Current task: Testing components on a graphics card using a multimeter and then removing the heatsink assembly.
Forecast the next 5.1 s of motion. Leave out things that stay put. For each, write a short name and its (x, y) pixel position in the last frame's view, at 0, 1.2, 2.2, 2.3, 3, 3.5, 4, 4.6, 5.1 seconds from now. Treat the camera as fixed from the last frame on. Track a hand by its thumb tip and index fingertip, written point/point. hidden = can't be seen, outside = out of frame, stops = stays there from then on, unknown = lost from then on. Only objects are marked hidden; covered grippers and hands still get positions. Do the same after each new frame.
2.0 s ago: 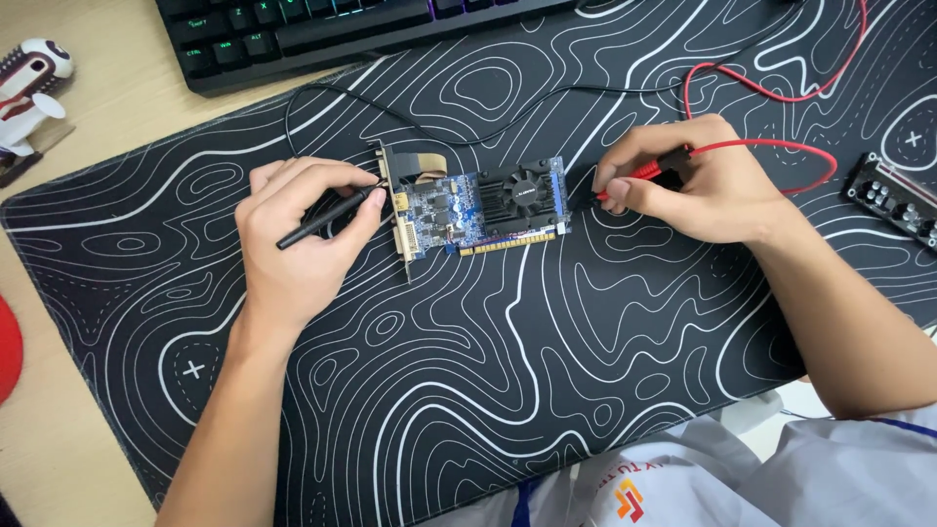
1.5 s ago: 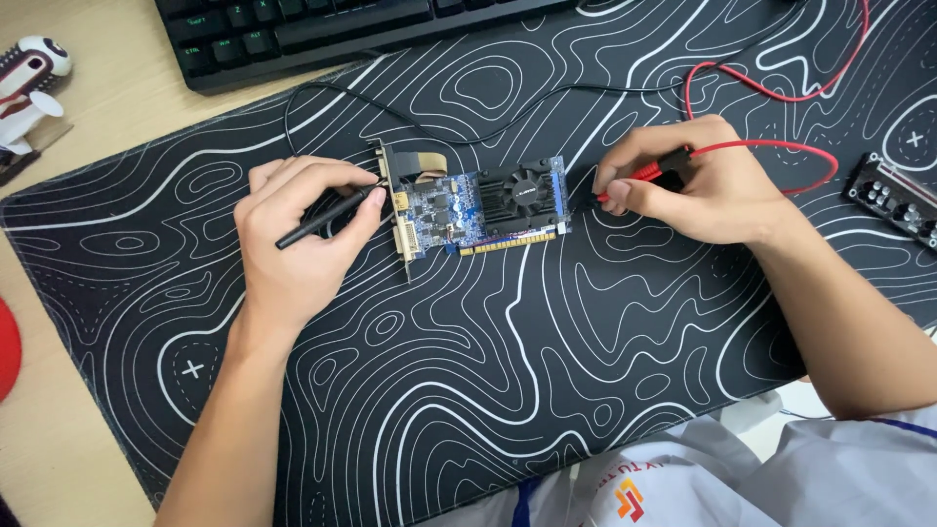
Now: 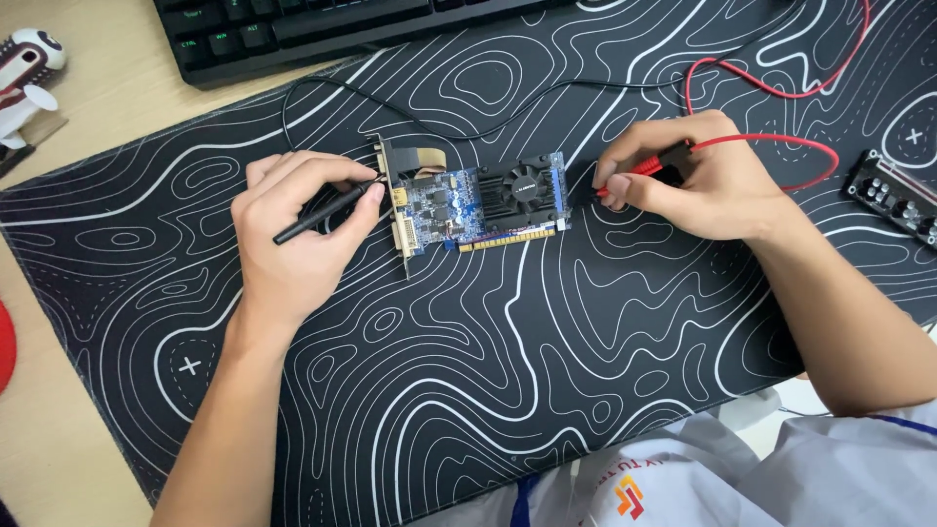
red multimeter probe: (640, 171) (640, 174) (635, 177) (636, 177) (636, 175) (634, 177) (632, 181) (635, 193) (636, 188)
right hand: (610, 182)/(603, 189) (609, 186)/(602, 194) (602, 192)/(599, 197) (602, 192)/(599, 195) (603, 189)/(597, 193) (598, 193)/(594, 193) (598, 195)/(593, 198) (597, 204)/(593, 204) (602, 196)/(594, 199)

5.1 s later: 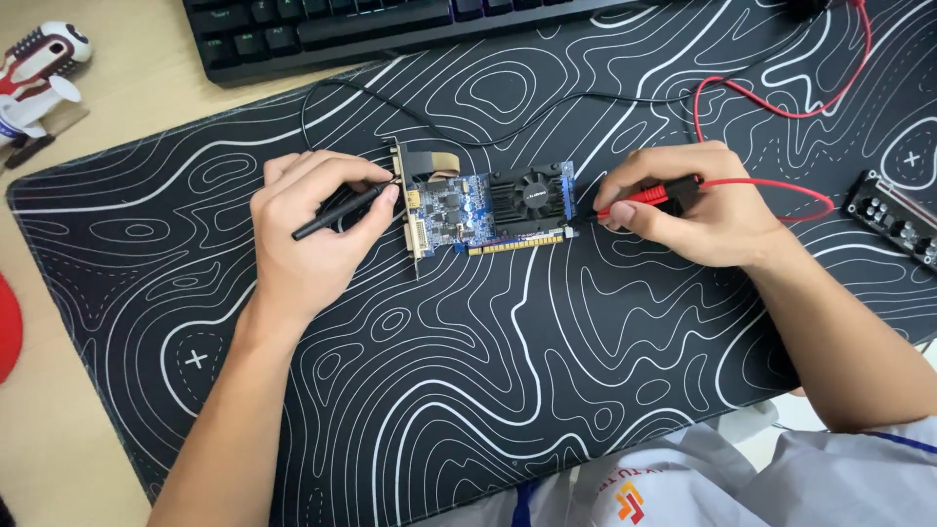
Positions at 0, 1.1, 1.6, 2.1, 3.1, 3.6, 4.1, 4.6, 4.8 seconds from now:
red multimeter probe: (644, 199) (604, 168) (613, 193) (599, 200) (614, 196) (554, 212) (520, 193) (516, 212) (519, 213)
right hand: (612, 206)/(603, 208) (572, 175)/(565, 167) (583, 188)/(579, 192) (569, 198)/(567, 196) (580, 187)/(574, 194) (535, 219)/(522, 199) (497, 194)/(494, 187) (495, 210)/(487, 200) (499, 208)/(492, 201)

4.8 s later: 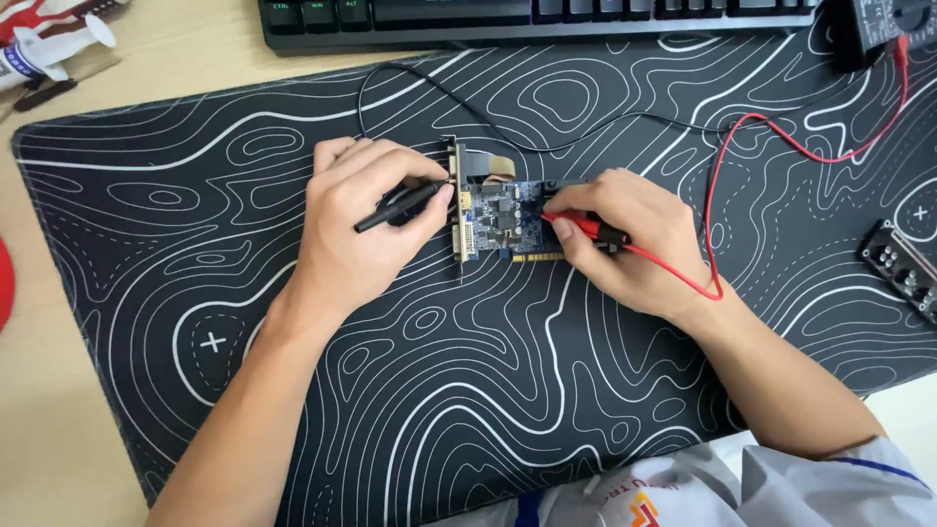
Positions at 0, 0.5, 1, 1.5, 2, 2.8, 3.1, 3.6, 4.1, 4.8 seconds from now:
right hand: (560, 219)/(553, 210) (558, 221)/(553, 214) (556, 223)/(550, 214) (555, 219)/(547, 218) (569, 223)/(556, 225) (561, 229)/(549, 231) stops

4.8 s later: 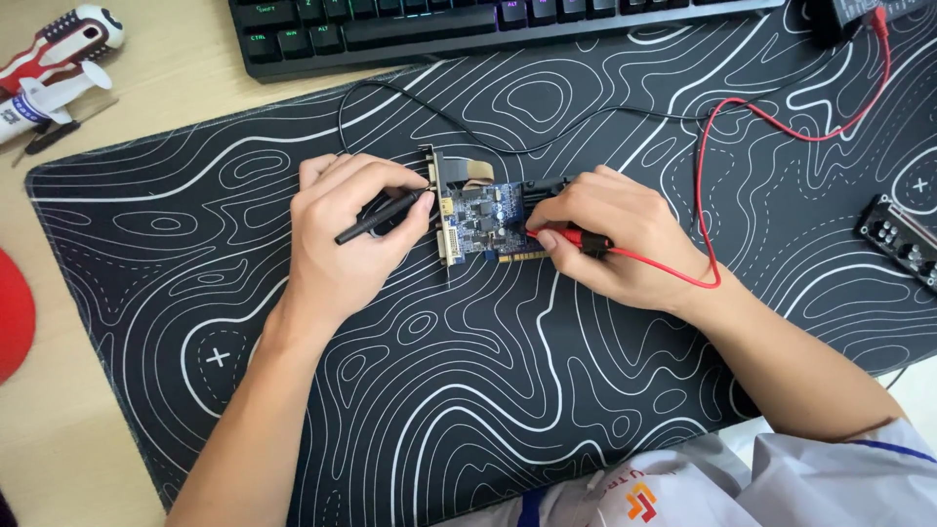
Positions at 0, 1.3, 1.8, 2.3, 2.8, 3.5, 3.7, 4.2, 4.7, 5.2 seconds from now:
black multimeter probe: (381, 214) (396, 219) (394, 220) (404, 230) (387, 234) (393, 235) (385, 230) stops
red multimeter probe: (565, 236) (566, 235) (566, 237) (569, 225) (600, 195) (605, 199) (592, 202) (570, 207) (581, 205) (573, 206)
left hand: (428, 191)/(429, 189) (426, 207)/(430, 191) (429, 204)/(431, 189) (442, 204)/(428, 195) (426, 197)/(423, 196) (433, 191)/(428, 193) stops
right hand: (536, 231)/(527, 228) (537, 231)/(526, 229) (538, 233)/(524, 224) (545, 229)/(540, 214) (578, 201)/(598, 178) (606, 197)/(615, 182) (594, 200)/(603, 187) (568, 210)/(576, 192) (585, 203)/(590, 190) (575, 206)/(580, 193)

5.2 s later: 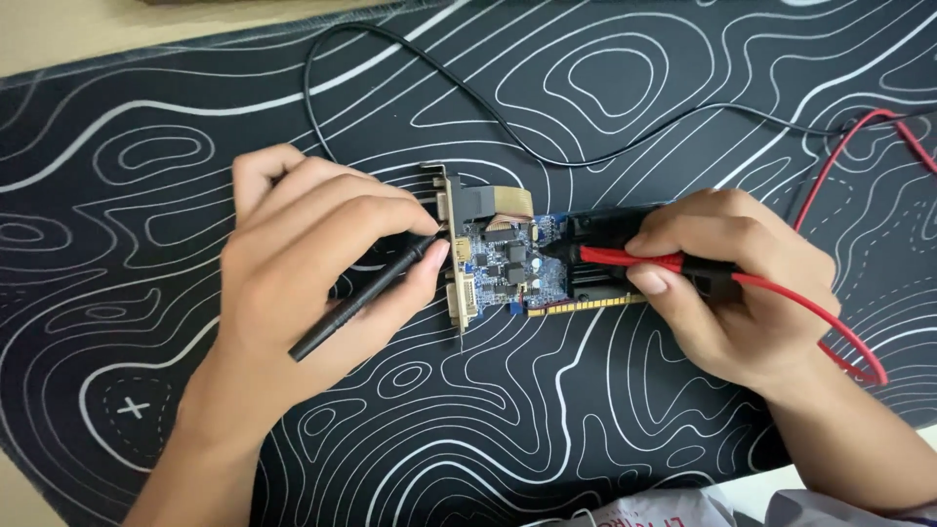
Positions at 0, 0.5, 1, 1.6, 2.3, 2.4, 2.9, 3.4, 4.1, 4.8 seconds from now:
red multimeter probe: (638, 261) (625, 255) (619, 282) (625, 284) (630, 279) (631, 278) (628, 250) (627, 253) (639, 257) (663, 257)
left hand: (446, 236)/(431, 242) (435, 246)/(418, 258) (438, 253)/(422, 256) stops
right hand: (643, 262)/(652, 242) (632, 258)/(643, 236) (619, 295)/(617, 272) (622, 299)/(624, 274) (628, 293)/(629, 267) (627, 291)/(627, 265) (644, 265)/(633, 238) (643, 270)/(628, 242) (659, 270)/(645, 243) (686, 278)/(677, 242)

